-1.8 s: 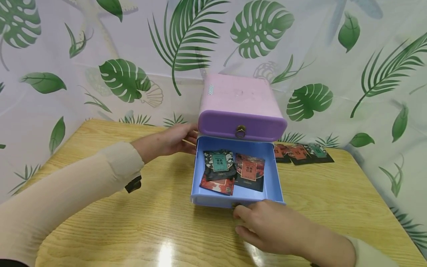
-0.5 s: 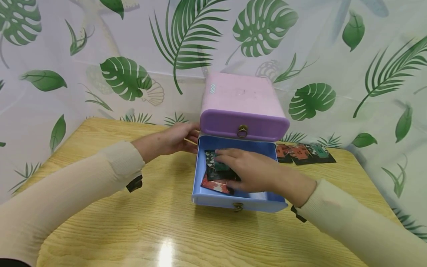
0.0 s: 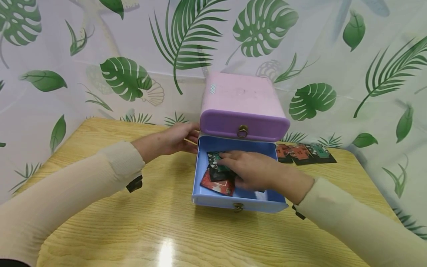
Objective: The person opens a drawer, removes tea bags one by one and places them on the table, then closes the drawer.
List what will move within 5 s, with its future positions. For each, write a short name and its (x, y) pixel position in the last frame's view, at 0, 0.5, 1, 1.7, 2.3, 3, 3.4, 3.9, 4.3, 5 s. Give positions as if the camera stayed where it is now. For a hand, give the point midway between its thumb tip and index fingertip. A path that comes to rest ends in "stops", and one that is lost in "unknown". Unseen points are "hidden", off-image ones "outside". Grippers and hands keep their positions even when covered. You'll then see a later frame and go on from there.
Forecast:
green and black tea bag: (220, 166) (222, 164) (223, 159) (246, 150) (267, 144) (298, 138) (303, 142) (292, 156) (288, 171) (287, 177)
right hand: (231, 168) (236, 171) (241, 156) (265, 147) (286, 141) (315, 136) (316, 139) (305, 155) (299, 172) (297, 185)

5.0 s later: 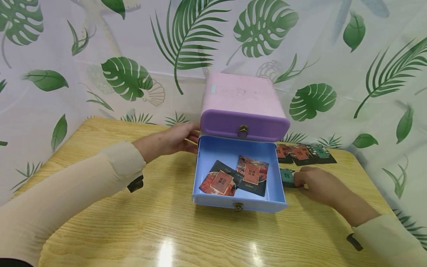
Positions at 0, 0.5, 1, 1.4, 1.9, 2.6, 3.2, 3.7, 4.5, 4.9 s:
red and black tea bag: (252, 176) (252, 176) (252, 176) (252, 176) (252, 176) (249, 175) (248, 169) (248, 163) (271, 153) (285, 150)
right hand: (297, 185) (295, 183) (295, 170) (292, 161) (268, 169) (249, 176) (254, 167) (255, 162) (274, 153) (286, 150)

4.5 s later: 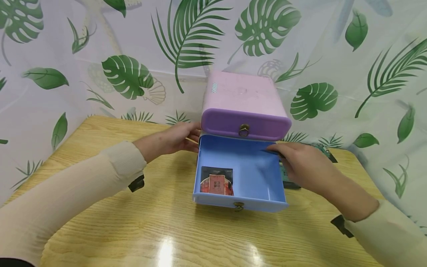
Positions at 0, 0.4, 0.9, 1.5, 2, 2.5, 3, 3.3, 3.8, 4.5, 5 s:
red and black tea bag: (272, 152) (287, 149) (303, 148) (318, 155) (318, 163) (310, 175) (311, 183) (310, 183) (306, 179) (312, 177) (312, 177)
right hand: (275, 152) (287, 149) (303, 148) (317, 154) (319, 164) (311, 172) (309, 184) (303, 178) (301, 170) (303, 152) (270, 167)

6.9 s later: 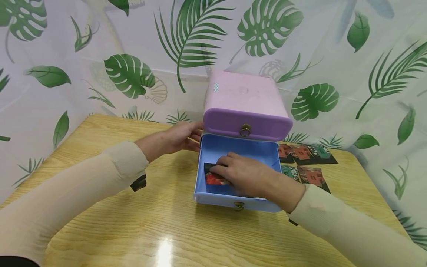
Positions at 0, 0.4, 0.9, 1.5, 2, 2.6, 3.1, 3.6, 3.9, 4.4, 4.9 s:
red and black tea bag: (216, 175) (215, 176) (217, 170) (228, 165) (236, 164) (245, 163) (258, 161) (286, 150) (303, 143) (317, 143) (341, 157)
right hand: (222, 174) (223, 175) (227, 170) (238, 165) (246, 163) (258, 164) (272, 160) (297, 148) (317, 149) (328, 152) (345, 154)

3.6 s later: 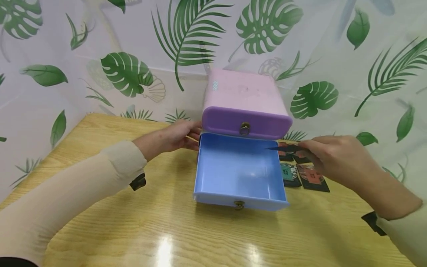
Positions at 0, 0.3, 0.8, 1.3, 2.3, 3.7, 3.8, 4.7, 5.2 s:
red and black tea bag: (286, 149) (303, 142) (317, 141) (341, 155) (338, 174) hidden hidden (341, 180) (341, 180)
right hand: (297, 147) (317, 147) (327, 150) (344, 152) (345, 177) (315, 158) (308, 161) (250, 217) (245, 214)

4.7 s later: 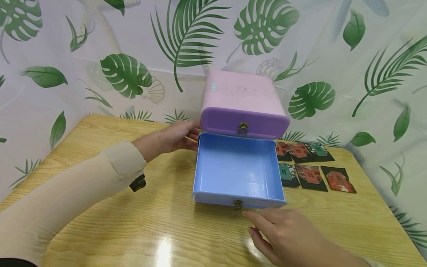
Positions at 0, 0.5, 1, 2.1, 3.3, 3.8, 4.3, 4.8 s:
blue plastic drawer: (238, 174) (238, 174) (238, 174) (237, 163) (237, 150) (237, 148) stops
right hand: (248, 216) (243, 213) (244, 212) (244, 189) (244, 163) (243, 159) (242, 154) (240, 158)

